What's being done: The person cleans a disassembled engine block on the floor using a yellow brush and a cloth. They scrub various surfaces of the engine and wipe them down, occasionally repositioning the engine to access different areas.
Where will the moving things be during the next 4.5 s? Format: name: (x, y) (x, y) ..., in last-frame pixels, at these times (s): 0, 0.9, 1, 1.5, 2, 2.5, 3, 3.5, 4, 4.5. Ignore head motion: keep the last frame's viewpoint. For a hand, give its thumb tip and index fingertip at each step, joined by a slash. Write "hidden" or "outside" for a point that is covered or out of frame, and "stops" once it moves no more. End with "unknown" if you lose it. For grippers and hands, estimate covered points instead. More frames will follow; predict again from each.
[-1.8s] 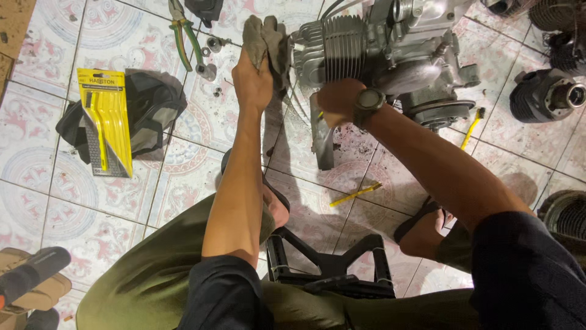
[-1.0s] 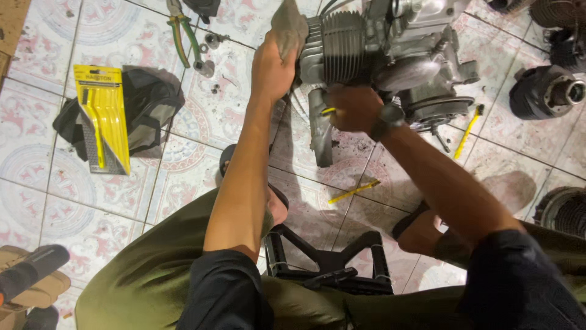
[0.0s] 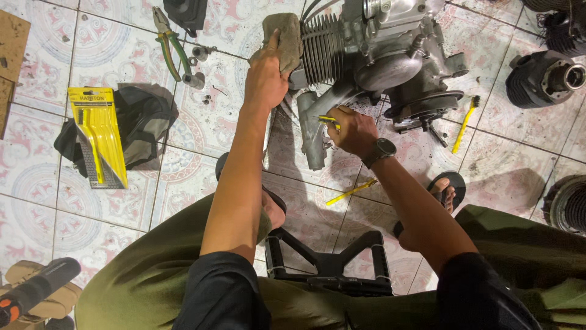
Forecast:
left hand: (286, 75)/(275, 33) (285, 77)/(274, 31) (285, 76)/(276, 32) (278, 76)/(279, 40) (283, 76)/(277, 37) (280, 76)/(281, 49) (282, 75)/(280, 42) (279, 74)/(280, 42) (281, 76)/(282, 44) (281, 76)/(282, 47)
right hand: (330, 124)/(331, 120) (331, 125)/(331, 119) (331, 125)/(331, 120) (329, 127)/(331, 121) (328, 126)/(328, 119) (334, 128)/(331, 122) (329, 135)/(329, 127) (331, 134)/(330, 123) (329, 131)/(330, 125) (331, 137)/(331, 128)

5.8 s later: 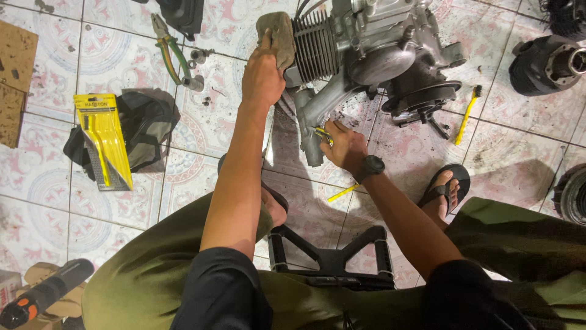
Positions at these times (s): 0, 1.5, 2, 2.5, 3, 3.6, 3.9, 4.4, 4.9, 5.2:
dirty grey-brown cloth: (277, 37) (276, 38) (275, 38) (277, 39) (276, 39) (315, 115) (310, 144) (282, 54) stops
yellow brush: (324, 135) (324, 134) (335, 128) (325, 124) (325, 129) (363, 125) (372, 121) (337, 127) (328, 139) (322, 138)
left hand: (276, 73)/(275, 50) (275, 74)/(272, 38) (281, 72)/(266, 32) (279, 75)/(266, 36) (284, 73)/(272, 43) (312, 143)/(316, 131) (311, 142)/(296, 131) (280, 72)/(269, 53) (285, 86)/(283, 37) (276, 82)/(285, 35)
right hand: (323, 142)/(327, 131) (324, 139)/(328, 132) (334, 138)/(336, 129) (327, 132)/(326, 121) (326, 137)/(322, 126) (358, 133)/(359, 118) (367, 126)/(369, 112) (334, 132)/(334, 122) (325, 140)/(326, 134) (328, 141)/(326, 139)

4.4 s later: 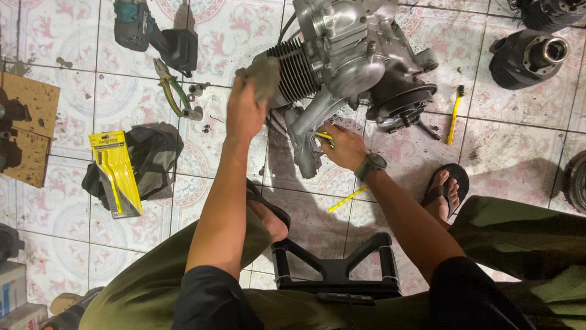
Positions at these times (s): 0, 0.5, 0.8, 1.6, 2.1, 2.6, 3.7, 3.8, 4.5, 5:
silver engine block: (346, 64) (346, 66) (344, 67) (340, 67) (339, 67) stops
yellow brush: (324, 138) (318, 150) (313, 150) (309, 151) (306, 151) (303, 153) (305, 154) (303, 152) hidden hidden
left hand: (263, 94)/(252, 78) (271, 106)/(263, 64) (263, 103)/(265, 62) stops
right hand: (322, 143)/(320, 134) (315, 151)/(315, 145) (318, 152)/(316, 150) (314, 149)/(311, 146) (309, 158)/(311, 152) (304, 160)/(306, 151) (307, 158)/(309, 155) (308, 156)/(308, 153) (306, 150)/(308, 152) (310, 148)/(310, 153)

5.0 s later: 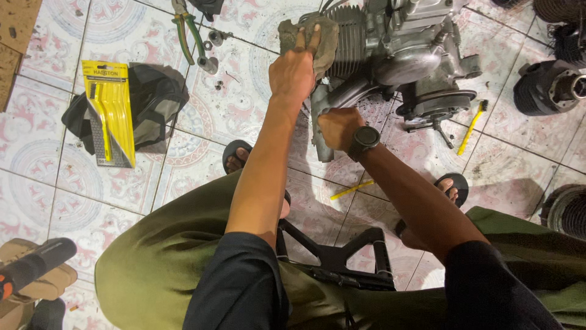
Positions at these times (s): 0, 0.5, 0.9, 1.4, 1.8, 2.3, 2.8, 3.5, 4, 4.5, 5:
dirty grey-brown cloth: (311, 42) (311, 41) (311, 44) (312, 43) (311, 43) (311, 43) (310, 45) (311, 44) (309, 45) (313, 44) (296, 53)
yellow brush: hidden (324, 133) (323, 136) (323, 137) (322, 134) hidden hidden (321, 130) (328, 127) (334, 124) (341, 121)
left hand: (304, 70)/(317, 27) (298, 64)/(317, 26) (299, 67)/(318, 25) (298, 65)/(316, 28) (298, 65)/(317, 28) (292, 77)/(317, 29) (299, 76)/(309, 50) (293, 71)/(307, 32) (295, 71)/(318, 29) (293, 69)/(315, 29) (290, 60)/(292, 53)
right hand: (333, 132)/(333, 137) (330, 140)/(329, 139) (328, 147)/(326, 139) (326, 147)/(325, 141) (328, 136)/(326, 133) (325, 122)/(327, 126) (321, 122)/(326, 128) (334, 127)/(337, 128) (329, 128)/(332, 130) (321, 126)/(322, 129) (337, 122)/(345, 116)

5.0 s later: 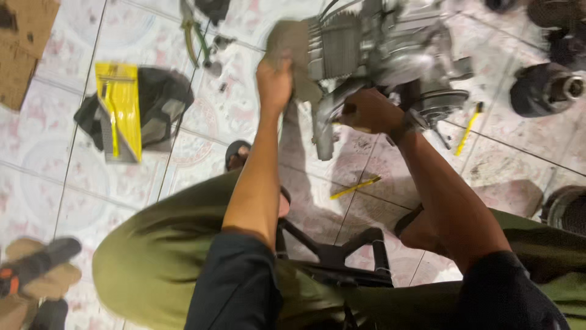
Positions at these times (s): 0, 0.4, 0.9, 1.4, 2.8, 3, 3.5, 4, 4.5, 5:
dirty grey-brown cloth: (293, 53) (301, 123) (329, 138) (317, 145) (328, 146) stops
yellow brush: (337, 119) (393, 130) (381, 127) (373, 126) (352, 122) stops
left hand: (288, 59)/(289, 54) (286, 116)/(292, 115) (320, 146)/(316, 149) (303, 153)/(304, 159) (326, 144)/(310, 123) (326, 145)/(310, 123) (329, 143)/(318, 131) (328, 143)/(314, 130) (328, 142)/(319, 137) (328, 143)/(318, 140)
right hand: (333, 120)/(341, 114) (391, 123)/(391, 118) (387, 129)/(386, 124) (367, 128)/(370, 121) (353, 127)/(354, 123) stops

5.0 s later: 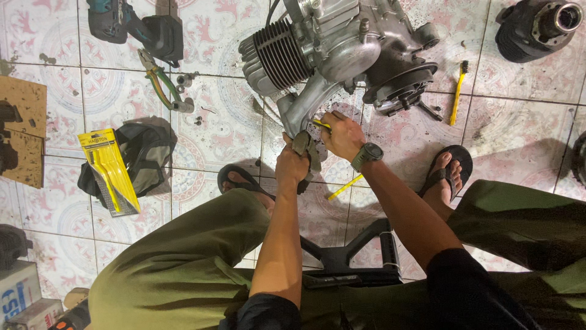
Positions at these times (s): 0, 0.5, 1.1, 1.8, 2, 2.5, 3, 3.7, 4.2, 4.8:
right hand: (323, 130)/(324, 125) (322, 131)/(323, 126) (325, 132)/(326, 127) (323, 129)/(322, 124) (320, 135)/(319, 127) (319, 140)/(317, 134) stops

